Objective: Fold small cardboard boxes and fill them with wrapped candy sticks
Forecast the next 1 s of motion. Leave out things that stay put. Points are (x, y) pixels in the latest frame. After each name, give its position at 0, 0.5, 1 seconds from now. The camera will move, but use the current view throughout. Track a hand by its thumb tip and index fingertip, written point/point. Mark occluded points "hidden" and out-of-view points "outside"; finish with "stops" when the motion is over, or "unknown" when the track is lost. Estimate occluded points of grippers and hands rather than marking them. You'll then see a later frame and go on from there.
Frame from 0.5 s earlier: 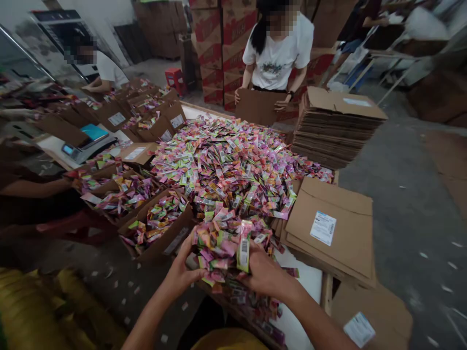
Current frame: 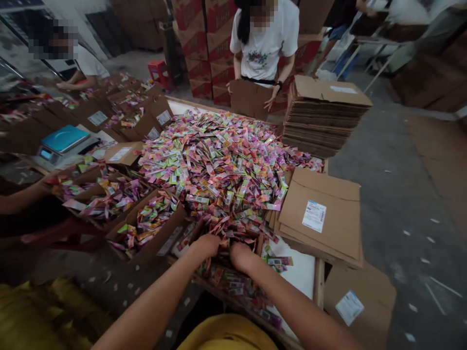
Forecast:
small brown cardboard box: (222, 268) (223, 258) (219, 250)

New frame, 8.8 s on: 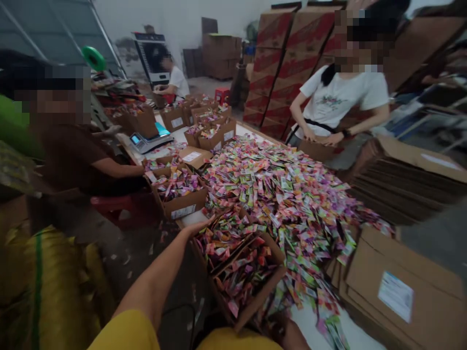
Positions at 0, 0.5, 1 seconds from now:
left hand: (218, 216)/(217, 214) (201, 208)/(196, 208) (299, 286)/(288, 259)
right hand: (269, 321)/(267, 314) outside outside

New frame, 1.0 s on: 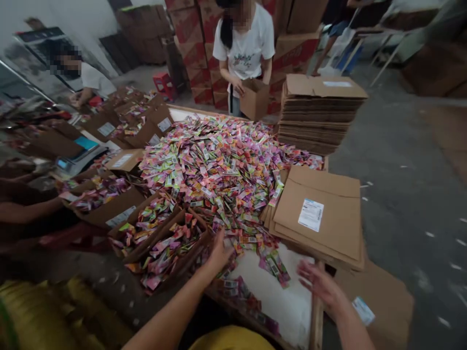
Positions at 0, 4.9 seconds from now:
small brown cardboard box: (320, 209) (256, 249)
left hand: (231, 239)/(223, 220) (239, 243)/(233, 238)

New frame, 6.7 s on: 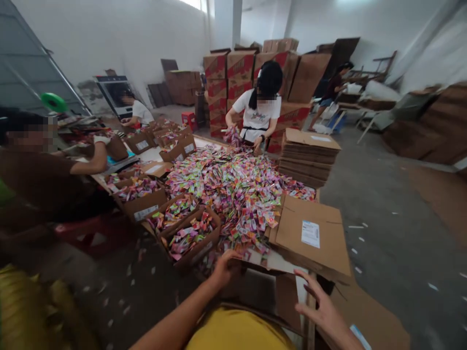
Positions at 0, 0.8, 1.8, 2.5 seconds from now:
left hand: (239, 270)/(243, 262) (250, 292)/(249, 269) (248, 296)/(250, 273) (243, 286)/(249, 272)
right hand: (297, 306)/(294, 274) (282, 301)/(284, 286) (255, 292)/(255, 297) (248, 281)/(243, 280)

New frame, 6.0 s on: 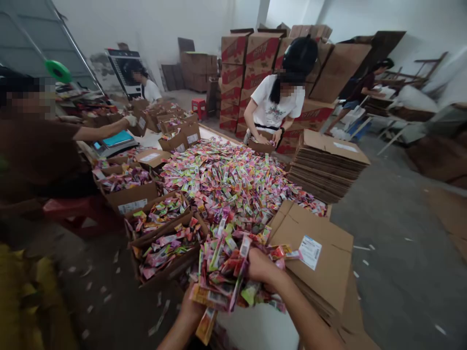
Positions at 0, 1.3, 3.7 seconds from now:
small brown cardboard box: (230, 292) (237, 276) (180, 288)
bunch of wrapped candy sticks: (230, 267) (235, 267) (181, 282)
right hand: (240, 270)/(235, 255) (246, 259)/(243, 245) (284, 319)/(287, 319)

